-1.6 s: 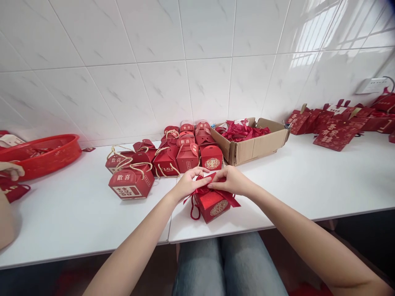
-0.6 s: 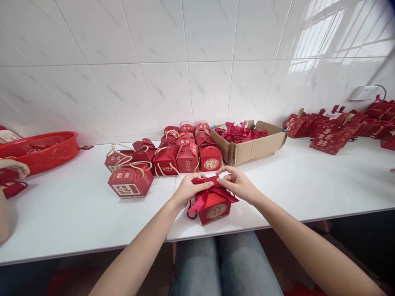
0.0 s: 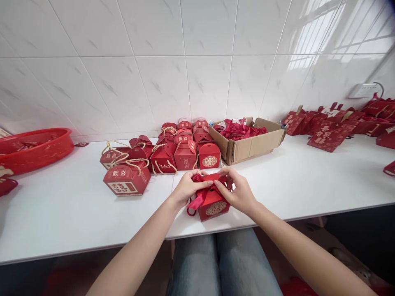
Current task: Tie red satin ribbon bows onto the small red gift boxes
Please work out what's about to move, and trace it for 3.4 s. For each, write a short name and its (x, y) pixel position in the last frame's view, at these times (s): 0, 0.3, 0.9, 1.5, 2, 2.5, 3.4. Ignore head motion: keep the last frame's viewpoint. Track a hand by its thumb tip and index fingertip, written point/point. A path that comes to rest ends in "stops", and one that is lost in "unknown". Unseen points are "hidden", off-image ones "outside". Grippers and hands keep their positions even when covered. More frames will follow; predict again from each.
red gift box with round gold emblem and satin bow: (211, 200) (324, 145) stops
red gift box with double-happiness panel and gold cord handles: (127, 179) (127, 179) (127, 179) (129, 178) (152, 190) (206, 184) (206, 184)
left hand: (214, 183)/(208, 178) (194, 170)/(193, 168) (187, 170)/(183, 169) (140, 178)/(112, 170) (153, 195)/(124, 185) (191, 210)/(186, 195) (175, 206)/(172, 211)
right hand: (218, 181)/(220, 174) (229, 212)/(226, 165) (267, 187)/(286, 179) (268, 189)/(276, 185) (267, 189)/(276, 185) (268, 190)/(276, 185) (258, 211)/(255, 209)

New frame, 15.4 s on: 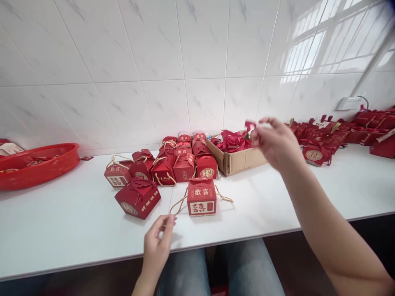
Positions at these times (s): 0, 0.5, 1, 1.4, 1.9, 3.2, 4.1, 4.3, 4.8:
red gift box with double-happiness panel and gold cord handles: (202, 197) (202, 197) (202, 197) (202, 197) (202, 197) (213, 211) (209, 211) (210, 210) (208, 212)
red satin ribbon: (249, 127) (225, 242) (225, 248) (228, 270) (232, 261) (235, 212) (224, 203) (223, 199) (219, 197)
left hand: (174, 219)/(176, 222) (205, 248)/(211, 259) (224, 280)/outside (220, 268)/(219, 279) (188, 211)/(185, 184) (209, 192)/(214, 189) (208, 172)/(209, 169) (207, 187)/(205, 178) (197, 186)/(194, 185)
right hand: (256, 129)/(261, 127) (243, 265)/(234, 241) (225, 291)/(213, 264) (223, 277)/(222, 292) (227, 256)/(224, 268) (218, 191)/(226, 195) (213, 176)/(215, 182) (235, 153)/(233, 159) (203, 185)/(214, 191)

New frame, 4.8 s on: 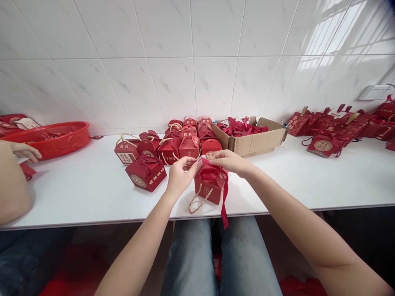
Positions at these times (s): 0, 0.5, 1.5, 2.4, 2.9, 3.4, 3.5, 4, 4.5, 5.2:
red satin ribbon: (221, 173) (221, 173) (210, 165) (211, 165) (209, 165) (208, 165) (207, 164) (207, 166) (208, 140) (207, 136)
left hand: (200, 162)/(198, 163) (201, 163)/(198, 160) (160, 124)/(158, 128) (161, 118)/(158, 122) (194, 96)/(190, 99) (189, 90)/(187, 98) (190, 90)/(189, 97) (193, 102)/(190, 96) (210, 104)/(204, 97) (209, 109)/(208, 90)
right hand: (207, 161)/(216, 167) (204, 163)/(210, 168) (231, 192)/(233, 196) (263, 140)/(253, 141) (226, 133)/(222, 131) (225, 131)/(232, 110) (226, 127)/(236, 105) (226, 118)/(224, 119) (210, 117)/(208, 119) (204, 113)/(205, 119)

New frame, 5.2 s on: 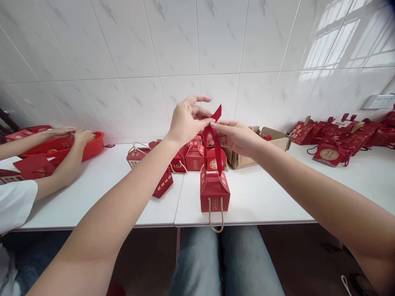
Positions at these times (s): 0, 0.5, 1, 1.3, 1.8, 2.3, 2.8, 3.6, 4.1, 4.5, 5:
red satin ribbon: (213, 144) (217, 142) (218, 148) (216, 149) (218, 141) (212, 174) (218, 178) (217, 178) (221, 181) (221, 181) (229, 174)
left hand: (214, 121)/(213, 105) (220, 132)/(216, 99) (215, 133)/(218, 141) (218, 145)/(221, 140) (213, 132)/(210, 120) (157, 167)/(158, 160) (200, 177)/(201, 170) (205, 171)/(201, 175) (211, 180)/(202, 186) (209, 179)/(203, 186) (213, 171)/(210, 173)
right hand: (210, 124)/(211, 129) (216, 126)/(216, 127) (224, 136)/(228, 141) (219, 144)/(227, 146) (225, 127)/(227, 141) (266, 173)/(265, 177) (242, 177)/(240, 165) (227, 176)/(226, 170) (230, 178)/(238, 187) (234, 181)/(241, 189) (244, 178)/(235, 176)

